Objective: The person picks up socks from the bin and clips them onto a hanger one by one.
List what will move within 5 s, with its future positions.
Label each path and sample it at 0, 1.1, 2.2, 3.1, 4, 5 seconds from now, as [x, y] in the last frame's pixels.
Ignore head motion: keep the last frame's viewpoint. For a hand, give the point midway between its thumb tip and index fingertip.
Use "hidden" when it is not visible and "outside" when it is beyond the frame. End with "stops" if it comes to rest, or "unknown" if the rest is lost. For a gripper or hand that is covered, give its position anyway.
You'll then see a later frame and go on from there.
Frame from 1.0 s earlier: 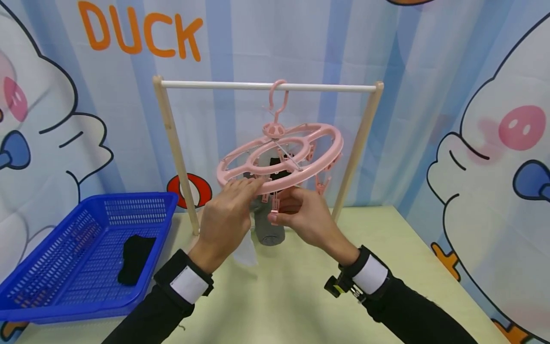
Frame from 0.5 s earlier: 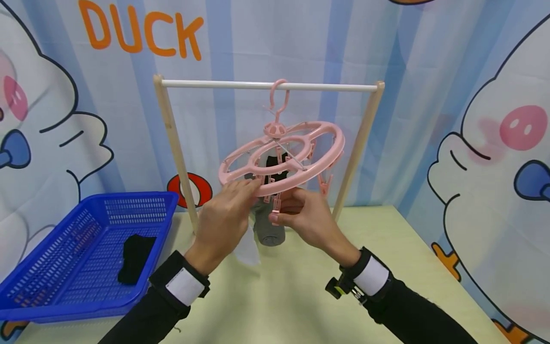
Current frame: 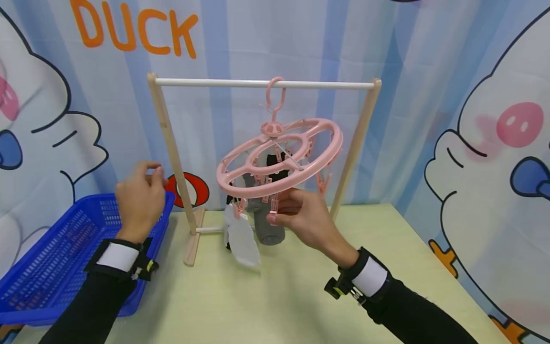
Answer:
black sock: hidden [135, 264] [130, 270] [187, 217] [268, 252] [270, 240]
left hand: [171, 168] [146, 240] [137, 246] [196, 203] [266, 220] [265, 207]

